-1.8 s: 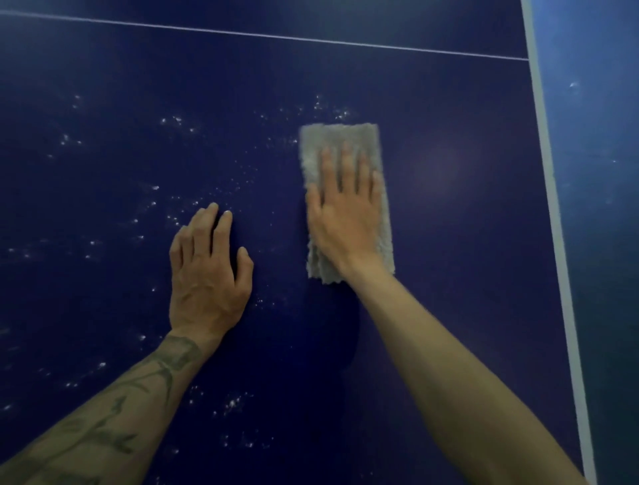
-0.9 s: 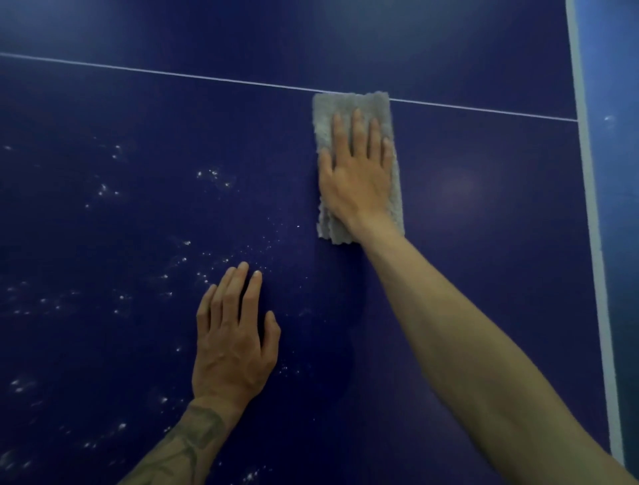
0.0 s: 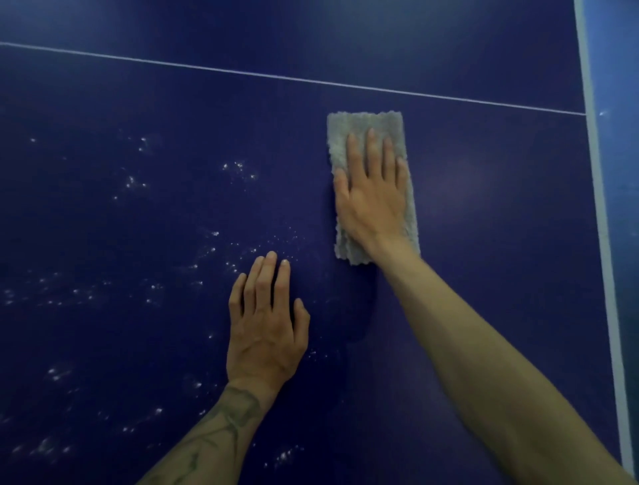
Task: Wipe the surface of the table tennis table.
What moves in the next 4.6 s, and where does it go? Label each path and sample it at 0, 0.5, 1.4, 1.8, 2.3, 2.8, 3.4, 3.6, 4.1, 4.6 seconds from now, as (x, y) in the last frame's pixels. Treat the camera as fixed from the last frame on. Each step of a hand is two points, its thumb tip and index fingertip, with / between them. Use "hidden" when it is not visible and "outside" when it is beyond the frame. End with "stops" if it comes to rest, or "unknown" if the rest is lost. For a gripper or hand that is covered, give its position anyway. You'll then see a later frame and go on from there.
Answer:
gray cleaning cloth: (372, 186) (350, 233) (351, 286) (389, 345) (409, 371) (380, 397) (314, 446) outside outside outside
left hand: (292, 299)/(276, 264) (259, 331)/(250, 298) (235, 363)/(221, 325) (234, 363)/(220, 325) (235, 363)/(221, 327) (232, 368)/(222, 332) (207, 472)/(199, 429) stops
right hand: (342, 170)/(357, 132) (316, 216)/(333, 177) (321, 269)/(342, 230) (363, 322)/(387, 283) (385, 347)/(413, 309) (351, 376)/(377, 335) (280, 432)/(298, 383) outside/(302, 450) outside/(343, 455) outside/(415, 466)

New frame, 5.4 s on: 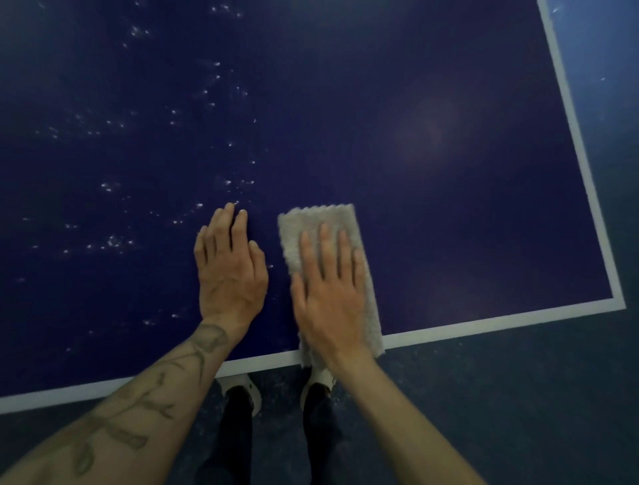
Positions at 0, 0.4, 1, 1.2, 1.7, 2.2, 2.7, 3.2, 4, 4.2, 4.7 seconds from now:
gray cleaning cloth: (329, 283) (294, 268) (205, 289) (271, 259) (279, 187) (278, 134) (263, 86) (246, 35) (200, 46) (192, 2) (181, 10)
left hand: (244, 244)/(234, 216) (166, 235)/(156, 203) (135, 212)/(129, 181) (133, 211)/(130, 182) (135, 212)/(131, 182) (130, 171)/(118, 140) (117, 122)/(101, 94) (118, 124)/(103, 96) stops
right hand: (301, 273)/(316, 233) (269, 245)/(297, 211) (176, 279)/(186, 238) (248, 238)/(269, 202) (254, 169)/(273, 134) (252, 117)/(268, 82) (235, 69)/(253, 35) (216, 16)/outside (168, 38)/(168, 4) outside outside

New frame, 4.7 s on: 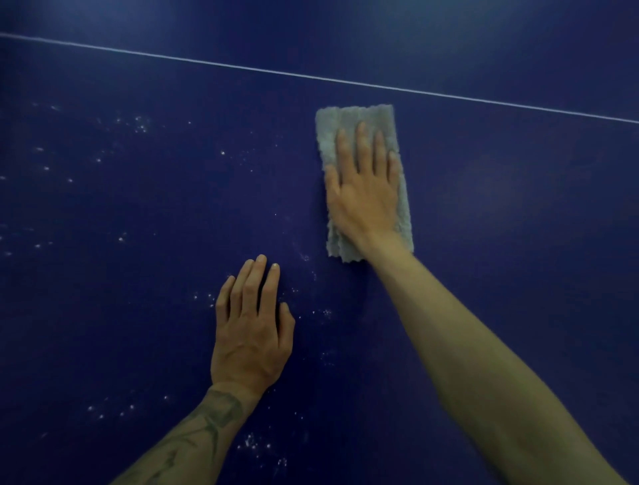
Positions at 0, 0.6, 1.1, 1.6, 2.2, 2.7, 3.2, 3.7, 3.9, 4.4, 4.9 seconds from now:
gray cleaning cloth: (363, 182) (340, 261) (312, 324) (289, 352) (350, 398) (355, 471) outside outside outside outside outside
left hand: (278, 303)/(267, 266) (276, 303)/(263, 267) (241, 339)/(231, 301) (217, 376)/(210, 336) (217, 377)/(210, 337) (217, 376)/(210, 338) (211, 382)/(210, 343) (163, 477)/(159, 429) (161, 473)/(162, 427) stops
right hand: (332, 166)/(345, 127) (310, 252)/(316, 209) (280, 315)/(287, 271) (258, 343)/(261, 298) (320, 376)/(334, 331) (327, 442)/(345, 393) (313, 466)/(329, 418) outside/(315, 455) (272, 465)/(304, 422) (269, 473)/(301, 432) outside/(409, 480)

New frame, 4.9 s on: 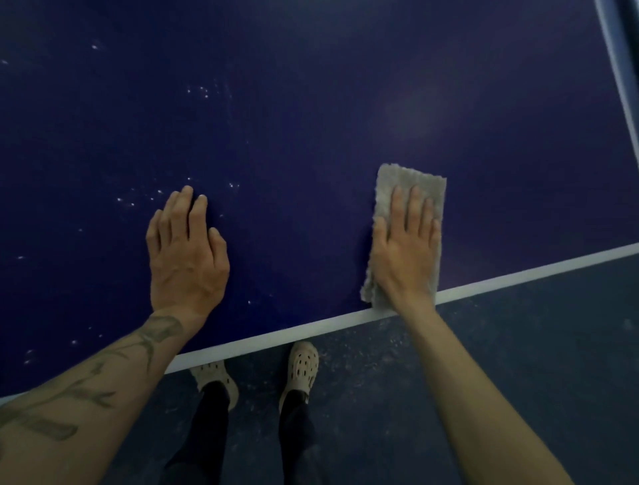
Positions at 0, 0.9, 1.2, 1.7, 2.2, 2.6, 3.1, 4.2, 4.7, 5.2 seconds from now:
gray cleaning cloth: (405, 237) (349, 259) (240, 282) (215, 255) (206, 199) (199, 136) (193, 100) (190, 13) outside outside
left hand: (206, 229)/(194, 200) (201, 229)/(191, 199) (133, 206)/(121, 172) (115, 179)/(104, 145) (118, 180)/(103, 144) (117, 176)/(105, 144) (89, 72)/(58, 37) (88, 73)/(58, 39) (88, 74)/(60, 42) (91, 76)/(63, 44)
right hand: (383, 217)/(406, 185) (324, 241)/(341, 204) (209, 274)/(214, 230) (184, 243)/(190, 200) (173, 192)/(175, 148) (163, 126)/(168, 83) (158, 90)/(157, 48) (155, 9)/outside outside outside

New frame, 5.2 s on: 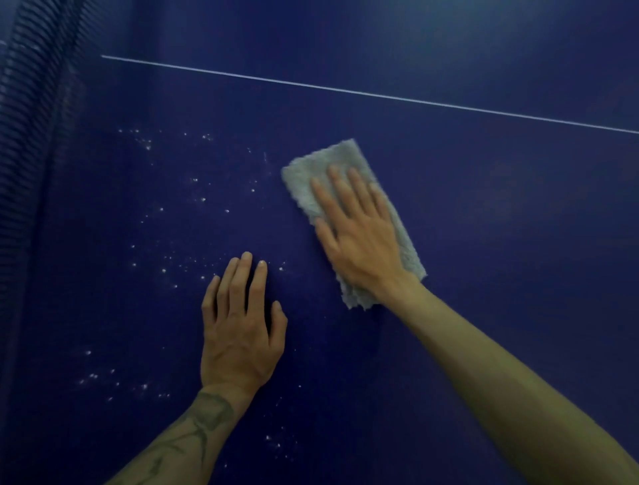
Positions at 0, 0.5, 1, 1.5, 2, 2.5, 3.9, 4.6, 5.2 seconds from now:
gray cleaning cloth: (353, 222) (363, 262) (378, 301) (341, 338) (341, 365) (344, 403) (330, 479) (407, 465) outside
left hand: (270, 301)/(253, 263) (270, 301)/(253, 264) (264, 301)/(249, 270) (207, 369)/(188, 331) (203, 370)/(188, 331) (200, 372)/(188, 331) (188, 483)/(181, 435) stops
right hand: (321, 217)/(320, 177) (332, 254)/(333, 213) (347, 287)/(355, 245) (309, 330)/(310, 285) (309, 356)/(309, 311) (313, 390)/(320, 343) (300, 463)/(312, 412) (380, 443)/(398, 398) (318, 484)/(346, 440)

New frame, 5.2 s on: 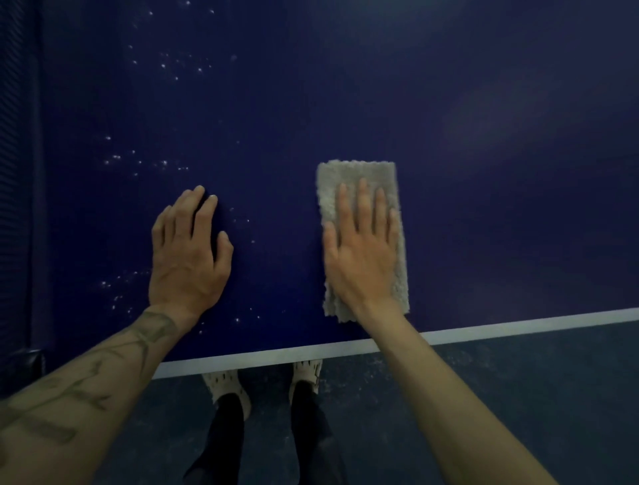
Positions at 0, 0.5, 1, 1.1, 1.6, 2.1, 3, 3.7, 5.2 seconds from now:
gray cleaning cloth: (362, 239) (324, 261) (278, 241) (236, 261) (229, 219) (226, 151) (229, 22) (233, 11) (232, 55)
left hand: (219, 232)/(206, 198) (209, 229)/(205, 199) (144, 200)/(135, 166) (142, 199)/(134, 166) (139, 200)/(133, 163) (136, 141)/(124, 109) (134, 99)/(117, 68) stops
right hand: (331, 223)/(349, 184) (296, 240)/(323, 204) (250, 219)/(279, 182) (206, 244)/(221, 202) (199, 206)/(209, 163) (193, 140)/(196, 99) (194, 7)/outside (199, 2)/outside (202, 48)/(199, 9)

